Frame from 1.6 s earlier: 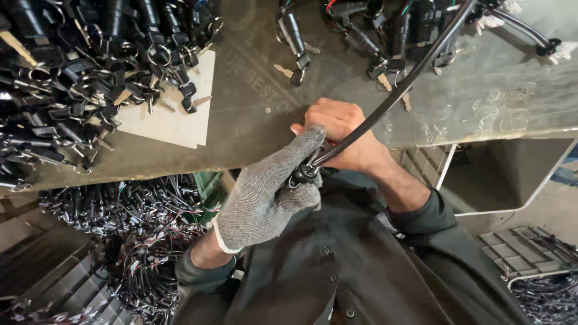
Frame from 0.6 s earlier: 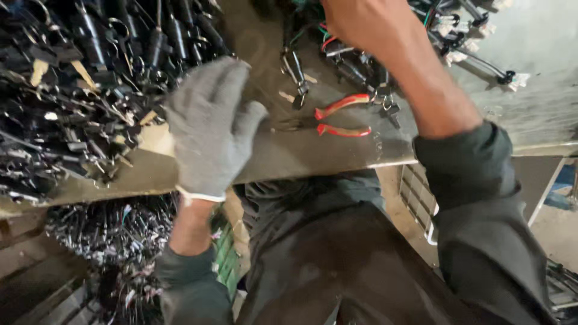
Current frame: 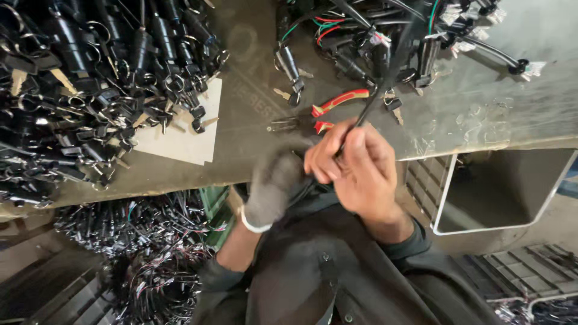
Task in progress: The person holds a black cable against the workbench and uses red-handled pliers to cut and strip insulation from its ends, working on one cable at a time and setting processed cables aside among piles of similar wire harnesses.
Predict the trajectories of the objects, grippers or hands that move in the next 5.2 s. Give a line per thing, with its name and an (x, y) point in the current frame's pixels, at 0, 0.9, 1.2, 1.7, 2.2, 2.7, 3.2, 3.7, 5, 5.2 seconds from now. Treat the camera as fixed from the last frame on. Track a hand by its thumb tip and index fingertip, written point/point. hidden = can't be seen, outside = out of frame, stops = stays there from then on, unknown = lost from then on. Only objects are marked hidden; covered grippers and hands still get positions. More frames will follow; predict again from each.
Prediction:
red and yellow handled pliers: (323, 116) (323, 116) (323, 116) (323, 116) (323, 116) (323, 116) (323, 116) (323, 116) (333, 148) (325, 155)
black cable with key switch: (372, 103) (358, 213) (382, 190) (227, 152) (211, 140) (238, 130) (294, 98) (279, 102) (354, 114) (361, 122)
left hand: (300, 163)/(301, 146) (369, 238)/(359, 183) (349, 198)/(343, 177) (293, 161)/(291, 149) (305, 165)/(290, 150) (308, 160)/(298, 144) (307, 159)/(295, 131) (324, 186)/(328, 152) (286, 183)/(297, 145) (289, 175)/(293, 135)
right hand: (338, 146)/(319, 157) (517, 208)/(416, 205) outside/(492, 202) (305, 165)/(297, 140) (320, 160)/(305, 137) (311, 162)/(309, 136) (317, 156)/(311, 139) (322, 174)/(319, 167) (321, 153)/(328, 142) (305, 153)/(325, 140)

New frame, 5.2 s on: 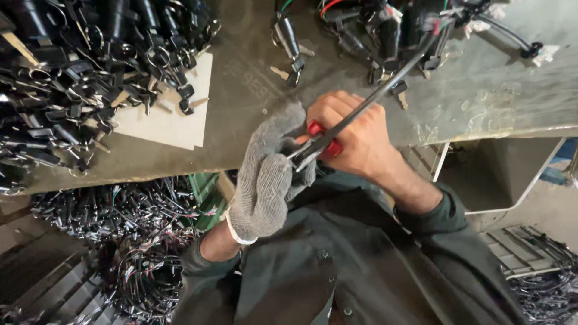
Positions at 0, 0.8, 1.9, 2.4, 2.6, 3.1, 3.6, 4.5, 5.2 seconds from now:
red and yellow handled pliers: (323, 140) (329, 147) (328, 153) (324, 96) (330, 91) stops
black cable with key switch: (363, 106) (337, 91) (378, 124) hidden hidden hidden hidden hidden hidden
black cable with key switch: hidden hidden hidden hidden hidden (346, 131) (348, 77) (389, 208) (228, 123)
left hand: (286, 161)/(290, 118) (296, 162)/(281, 136) (314, 200)/(310, 145) (181, 130)/(104, 103) unknown
right hand: (301, 137)/(322, 124) (323, 144)/(333, 131) (291, 148)/(315, 136) (306, 113)/(328, 65) unknown

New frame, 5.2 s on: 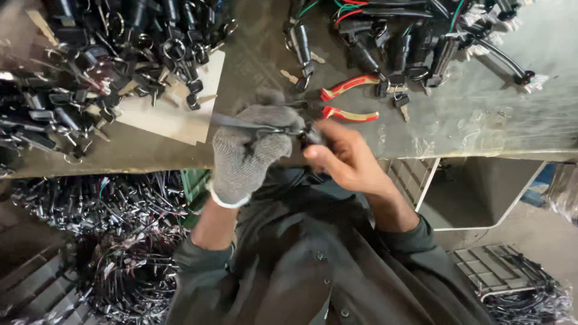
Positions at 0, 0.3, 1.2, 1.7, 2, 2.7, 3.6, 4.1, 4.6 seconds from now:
red and yellow handled pliers: (334, 102) (334, 102) (334, 102) (334, 102) (334, 102) (344, 140) (334, 152) (341, 159) (331, 162)
black cable with key switch: (233, 122) (244, 158) (244, 96) (212, 174) (294, 67) (367, 106) (358, 111) (370, 113) (362, 104)
left hand: (290, 139)/(282, 125) (295, 159)/(291, 142) (311, 161)/(314, 129) (309, 183)/(315, 166) (301, 139)/(306, 116) (296, 164)/(308, 135) (323, 179)/(300, 130) (323, 174)/(302, 133) (306, 161)/(299, 127)
right hand: (312, 150)/(305, 135) (326, 148)/(327, 119) (316, 160)/(306, 153) (318, 188)/(289, 164) (306, 155)/(323, 115) (325, 147)/(322, 130) (313, 146)/(329, 136) (326, 155)/(341, 143) (323, 167)/(329, 142)

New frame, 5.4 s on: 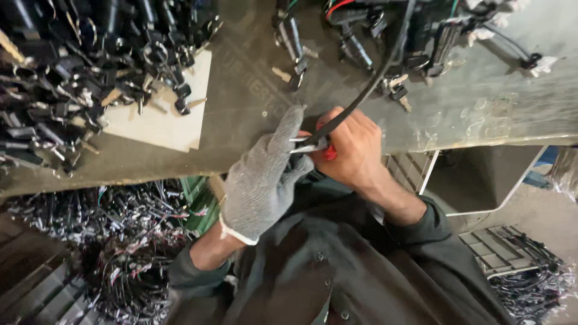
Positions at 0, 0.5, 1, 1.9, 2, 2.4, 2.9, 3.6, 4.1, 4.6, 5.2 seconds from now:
red and yellow handled pliers: (324, 146) (338, 105) stops
black cable with key switch: hidden hidden hidden (268, 186) (278, 179) (345, 190) (351, 94) (210, 153) (242, 89) (228, 124) (309, 68)

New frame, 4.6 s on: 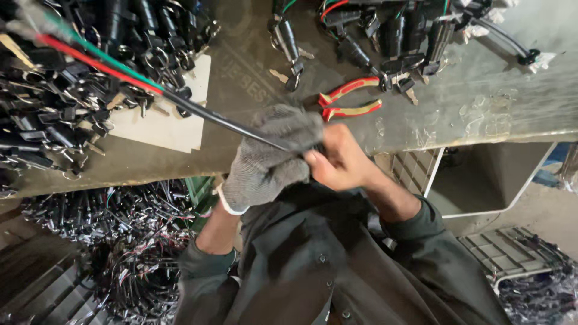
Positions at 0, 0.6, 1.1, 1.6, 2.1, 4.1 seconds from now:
red and yellow handled pliers: (332, 106) (332, 106) (338, 106) (318, 146) (320, 145) (327, 99)
black cable with key switch: (229, 125) (309, 68) (285, 80) (359, 114) (323, 98) hidden
left hand: (311, 175)/(317, 140) (302, 142)/(308, 113) (279, 139)/(289, 126) (277, 159)/(285, 119) (307, 169)/(276, 125) (239, 99)/(198, 44)
right hand: (312, 162)/(300, 151) (319, 136)/(319, 109) (329, 126)/(345, 92) (292, 143)/(318, 129) (306, 141)/(317, 125) (371, 9)/(362, 7)

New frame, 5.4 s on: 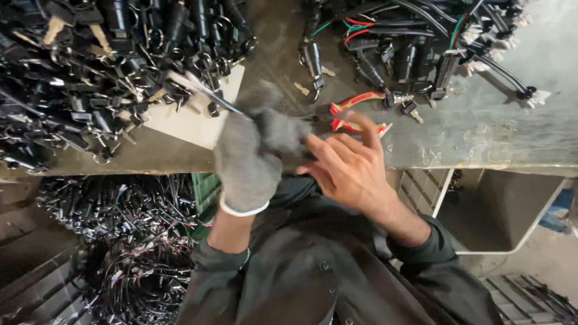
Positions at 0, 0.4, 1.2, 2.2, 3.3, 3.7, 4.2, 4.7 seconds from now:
black cable with key switch: (262, 126) (263, 145) (273, 136) (356, 115) (230, 137) (234, 135) (228, 204) (303, 87)
left hand: (232, 119)/(256, 107) (192, 108)/(230, 103) (262, 128)/(290, 129) (312, 154)/(330, 154) (316, 167)/(306, 143) (319, 162)/(317, 126) (314, 195)/(319, 173) (299, 146)/(296, 123)
right hand: (306, 165)/(314, 144) (314, 157)/(312, 144) (306, 176)/(298, 135) (468, 39)/(452, 43) (322, 163)/(318, 140) (318, 161)/(311, 157) (319, 193)/(304, 181) (314, 171)/(326, 131)

